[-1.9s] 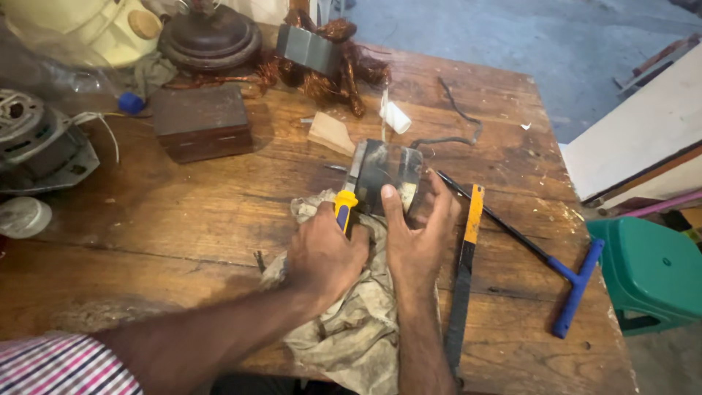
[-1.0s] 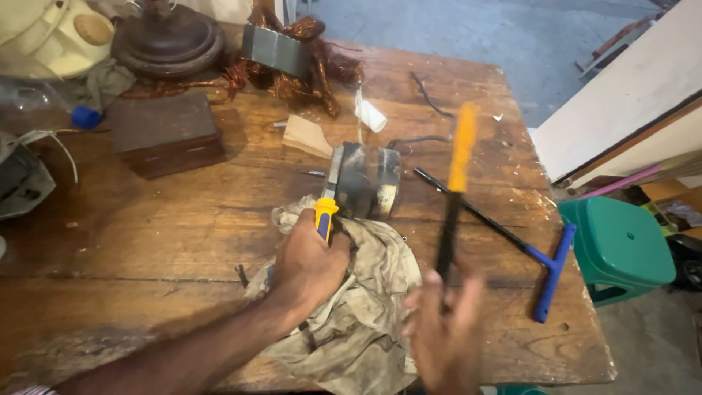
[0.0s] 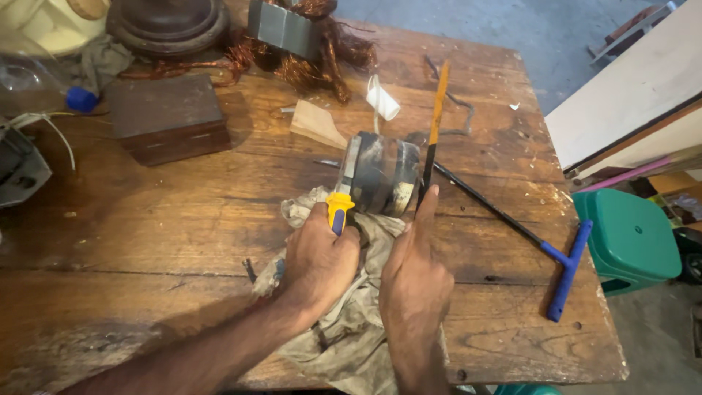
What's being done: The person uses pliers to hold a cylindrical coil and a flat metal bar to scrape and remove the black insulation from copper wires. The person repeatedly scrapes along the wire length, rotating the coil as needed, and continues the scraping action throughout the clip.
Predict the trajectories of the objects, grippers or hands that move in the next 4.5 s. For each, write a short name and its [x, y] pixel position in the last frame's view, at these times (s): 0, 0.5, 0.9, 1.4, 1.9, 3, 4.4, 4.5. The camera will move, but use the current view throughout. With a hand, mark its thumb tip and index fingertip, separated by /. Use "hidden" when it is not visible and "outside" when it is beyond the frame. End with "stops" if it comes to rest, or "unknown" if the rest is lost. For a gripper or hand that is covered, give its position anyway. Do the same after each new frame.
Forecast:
orange and black hacksaw blade: [428, 170] [468, 186] [471, 139] [463, 144] [503, 153] [460, 144] [461, 161] [456, 158]
left hand: [346, 228]/[336, 217] [347, 228]/[337, 215] [347, 236]/[340, 227] [347, 243]/[338, 229] [351, 236]/[340, 228] stops
right hand: [403, 226]/[439, 190] [435, 229]/[469, 202] [434, 178]/[428, 175] [428, 182]/[421, 189] [475, 183]/[457, 169] [428, 174]/[421, 179] stops

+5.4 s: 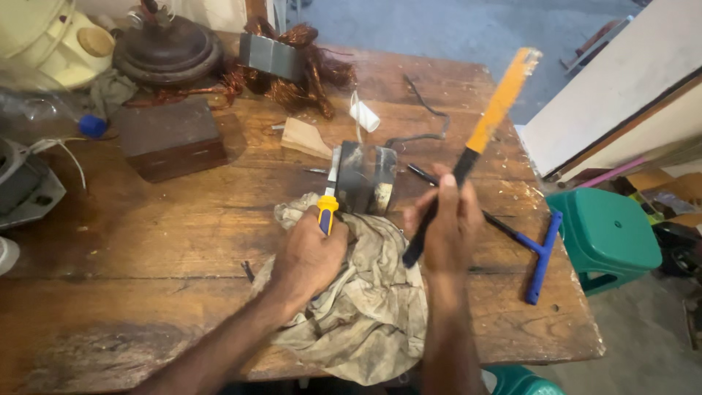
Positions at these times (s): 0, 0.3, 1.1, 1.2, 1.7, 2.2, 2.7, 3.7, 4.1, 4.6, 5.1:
yellow and blue handled pliers: [328, 204] [330, 205] [328, 204] [328, 202] [328, 201] [329, 197] [327, 198] [310, 193] [292, 177] [300, 141] [303, 141]
orange and black hacksaw blade: [465, 163] [491, 205] [401, 207] [401, 205] [382, 227] [440, 258] [399, 185] [394, 200] [397, 199] [391, 206] [394, 204]
left hand: [340, 224]/[328, 225] [344, 217]/[325, 218] [345, 213]/[331, 220] [342, 209]/[331, 217] [338, 208]/[331, 210] [339, 208]/[326, 212] [341, 204]/[327, 212] [324, 204]/[325, 215] [313, 187]/[312, 190] [323, 149]/[325, 158] [325, 152]/[323, 163]
right hand: [448, 177]/[431, 167] [460, 227]/[484, 196] [385, 225]/[410, 182] [390, 234]/[414, 189] [373, 250]/[408, 206] [409, 280]/[440, 253] [389, 205]/[413, 165] [373, 236]/[418, 203] [376, 227]/[385, 214] [369, 232]/[366, 219] [386, 230]/[381, 215]

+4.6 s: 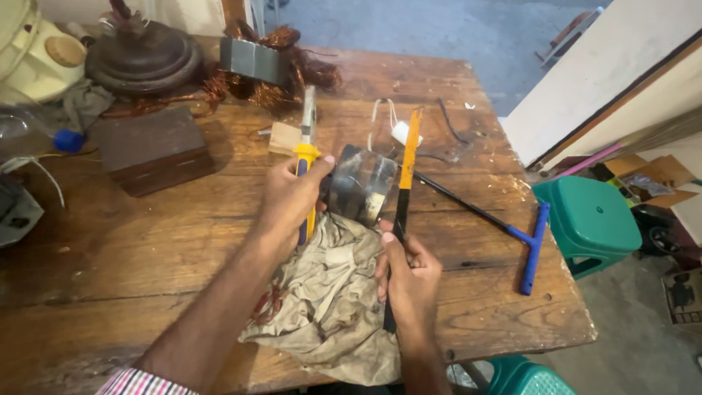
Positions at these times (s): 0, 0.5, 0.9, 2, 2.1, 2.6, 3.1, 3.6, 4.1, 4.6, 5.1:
yellow and blue handled pliers: [306, 155] [309, 155] [307, 160] [306, 156] [307, 156] [299, 161] [312, 198] [322, 202] [318, 206] [325, 212] [330, 212]
orange and black hacksaw blade: [401, 211] [404, 209] [439, 178] [429, 164] [428, 163] [428, 164] [428, 166] [429, 166] [429, 169] [429, 163] [430, 163]
left hand: [330, 161]/[332, 170] [332, 164]/[330, 174] [332, 167]/[334, 175] [334, 163]/[334, 168] [335, 161]/[336, 167] [325, 173]/[329, 189] [320, 221]/[306, 226] [334, 232]/[324, 229] [326, 234]/[314, 236] [330, 233]/[319, 229] [336, 237]/[319, 225]
right hand: [383, 239]/[377, 226] [398, 236]/[392, 220] [411, 208]/[414, 193] [404, 186]/[399, 190] [405, 183]/[399, 190] [405, 185]/[401, 191] [406, 185]/[401, 194] [406, 186]/[401, 191] [405, 189]/[400, 193] [406, 186]/[400, 189] [408, 186]/[404, 189]

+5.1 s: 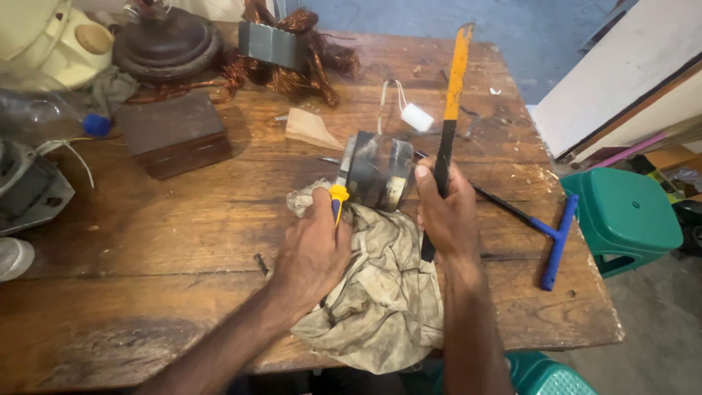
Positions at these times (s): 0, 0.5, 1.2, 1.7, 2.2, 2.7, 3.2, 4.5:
yellow and blue handled pliers: [339, 194] [339, 194] [341, 194] [341, 194] [342, 193] [345, 194] [344, 196] [352, 204]
orange and black hacksaw blade: [445, 145] [447, 146] [450, 147] [459, 170] [416, 189] [412, 198] [415, 193] [457, 219]
left hand: [344, 219]/[328, 206] [351, 211]/[328, 211] [352, 211]/[335, 212] [358, 214]/[345, 207] [357, 206]/[343, 204] [355, 207]/[342, 200] [352, 213]/[344, 206] [364, 221]/[354, 211]
right hand: [421, 169]/[417, 172] [422, 170]/[419, 170] [424, 171]/[422, 170] [441, 186]/[426, 180] [404, 207]/[434, 165] [391, 249]/[409, 210] [400, 267]/[422, 221] [431, 292]/[450, 262]

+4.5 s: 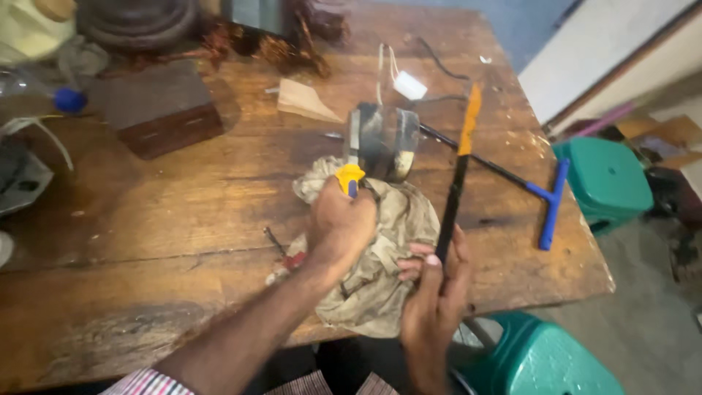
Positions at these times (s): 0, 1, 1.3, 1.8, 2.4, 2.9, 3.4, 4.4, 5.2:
orange and black hacksaw blade: [457, 184] [432, 183] [490, 166] [474, 94] [473, 99] [437, 173] [435, 171] [439, 171] [429, 177]
left hand: [363, 191]/[351, 183] [366, 193]/[353, 187] [365, 193]/[350, 190] [367, 200]/[353, 201] [374, 193]/[357, 196] [364, 187]/[357, 199] [363, 186]/[354, 194] [363, 187]/[359, 197] [361, 189]/[358, 199]
right hand: [435, 258]/[451, 228] [420, 254]/[438, 227] [463, 239]/[474, 219] [425, 156]/[426, 133] [427, 157]/[429, 132] [435, 226]/[450, 197] [429, 226]/[449, 192] [432, 242]/[453, 210] [422, 242]/[440, 205]

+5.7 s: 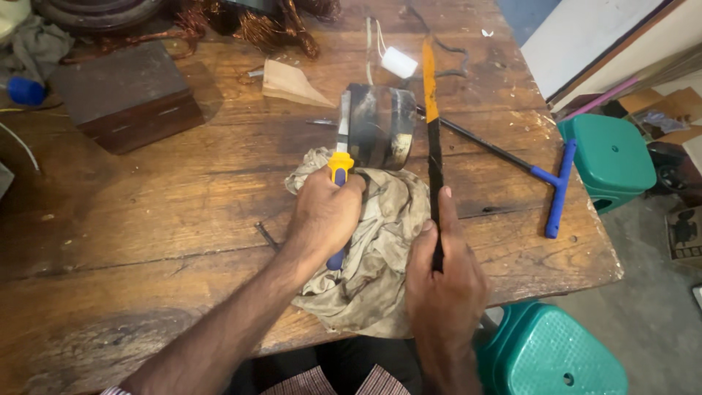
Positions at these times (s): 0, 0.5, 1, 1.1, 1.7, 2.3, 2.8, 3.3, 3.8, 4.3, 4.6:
orange and black hacksaw blade: [434, 151] [429, 147] [424, 160] [428, 165] [429, 170] [427, 169] [425, 152] [427, 142] [428, 186] [428, 142] [433, 125]
right hand: [427, 229]/[447, 193] [422, 231]/[441, 196] [410, 228]/[431, 188] [411, 230]/[435, 188] [415, 242]/[431, 208] [410, 236]/[432, 194] [415, 238]/[434, 201] [410, 234]/[431, 192] [408, 251]/[431, 211] [415, 223]/[436, 181] [417, 211]/[446, 174]

